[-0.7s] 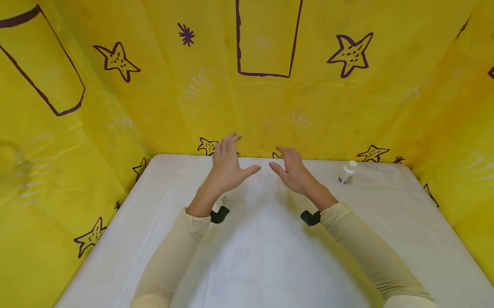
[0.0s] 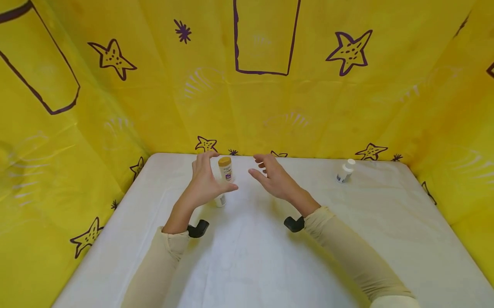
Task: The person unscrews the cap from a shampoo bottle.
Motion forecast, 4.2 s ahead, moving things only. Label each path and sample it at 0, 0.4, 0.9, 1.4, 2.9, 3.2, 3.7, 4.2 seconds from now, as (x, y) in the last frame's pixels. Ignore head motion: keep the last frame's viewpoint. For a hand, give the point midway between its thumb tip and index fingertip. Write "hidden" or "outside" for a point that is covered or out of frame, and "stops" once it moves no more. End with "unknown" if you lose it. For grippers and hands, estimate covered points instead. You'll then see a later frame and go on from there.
small white bottle: (221, 200) (221, 200) (221, 200) (217, 193) (220, 193) (225, 189) (239, 182) (255, 177)
white bottle cap: hidden (216, 186) (216, 186) (216, 186) (223, 184) (230, 181) (246, 173) (264, 170)
left hand: (224, 170) (218, 178) (217, 184) (217, 189) (222, 197) (228, 193) (243, 186) (257, 181)
right hand: (249, 165) (239, 168) (229, 179) (220, 185) (218, 186) (225, 183) (239, 174) (257, 170)

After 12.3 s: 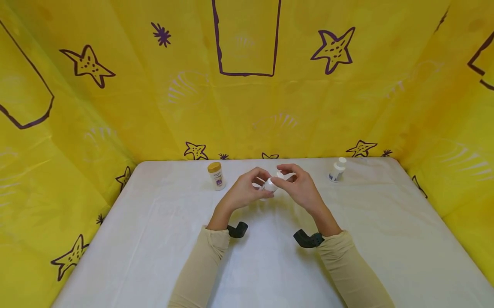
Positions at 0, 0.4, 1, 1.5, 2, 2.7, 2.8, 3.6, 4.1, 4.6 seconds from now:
small white bottle: (269, 186) (271, 186) (270, 185) (267, 184) (264, 176) (266, 160) stops
white bottle cap: (279, 175) (280, 178) (281, 174) (278, 173) (287, 165) (287, 165) (287, 165) (285, 165) stops
left hand: (270, 188) (270, 189) (270, 185) (268, 184) (263, 176) (264, 160) (264, 160) (268, 159) (267, 162) (267, 163)
right hand: (273, 174) (273, 177) (274, 173) (274, 171) (284, 164) (284, 164) (284, 163) (283, 166) stops

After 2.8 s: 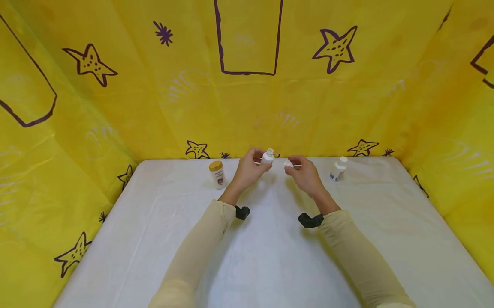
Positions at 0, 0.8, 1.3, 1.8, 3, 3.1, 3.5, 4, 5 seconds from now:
left hand: (266, 159) (269, 158) (268, 161) (268, 162) (254, 142) (249, 139) (230, 137) (215, 147) (214, 163)
right hand: (285, 162) (284, 165) (283, 168) (283, 169) (279, 156) (276, 154) (262, 152) (241, 156) (224, 162)

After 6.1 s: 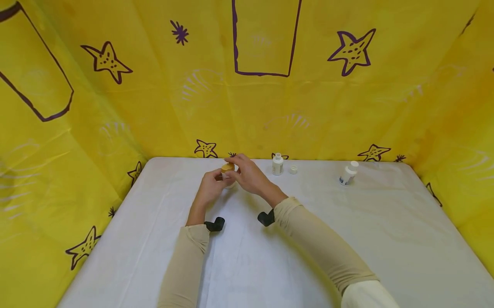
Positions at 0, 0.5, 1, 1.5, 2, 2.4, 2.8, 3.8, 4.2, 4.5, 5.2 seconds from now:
white shampoo bottle with printed label: (228, 177) (231, 177) (239, 174) (253, 176) (271, 180) (276, 182) (278, 185) (277, 191) stops
yellow bottle cap: (228, 167) (231, 169) (241, 165) (259, 168) (278, 172) (281, 172) (283, 176) (283, 179) stops
left hand: (230, 177) (232, 179) (240, 174) (253, 177) (268, 181) (272, 182) (274, 184) (275, 187) (275, 188) (277, 193) (277, 192)
right hand: (222, 168) (227, 169) (237, 164) (256, 170) (274, 174) (278, 174) (281, 177) stops

